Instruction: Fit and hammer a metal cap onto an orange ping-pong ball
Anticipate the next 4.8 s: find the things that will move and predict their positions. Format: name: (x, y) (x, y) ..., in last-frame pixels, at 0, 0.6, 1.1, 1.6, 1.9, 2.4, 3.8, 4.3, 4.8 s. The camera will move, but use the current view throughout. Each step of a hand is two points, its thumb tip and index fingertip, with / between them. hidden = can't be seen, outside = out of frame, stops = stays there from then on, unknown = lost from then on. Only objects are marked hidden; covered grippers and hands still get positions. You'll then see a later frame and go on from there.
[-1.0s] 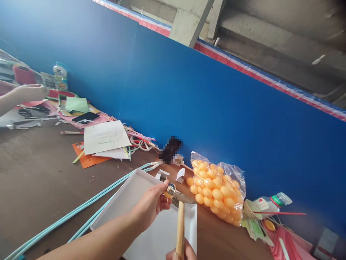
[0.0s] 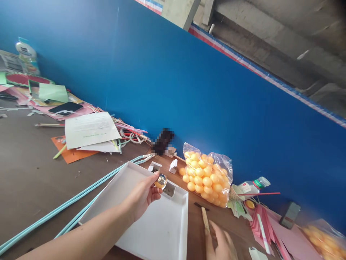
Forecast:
orange ping-pong ball with metal cap: (161, 181) (160, 181) (161, 181) (160, 181) (160, 182) (161, 182) (163, 182) (166, 184) (169, 185)
left hand: (160, 173)/(162, 180) (160, 173)/(164, 180) (160, 172)/(164, 181) (159, 171)/(163, 180) (160, 172)/(164, 181) (160, 172)/(165, 181) (161, 173)/(165, 181) (163, 174)/(169, 178) (168, 182)/(170, 183)

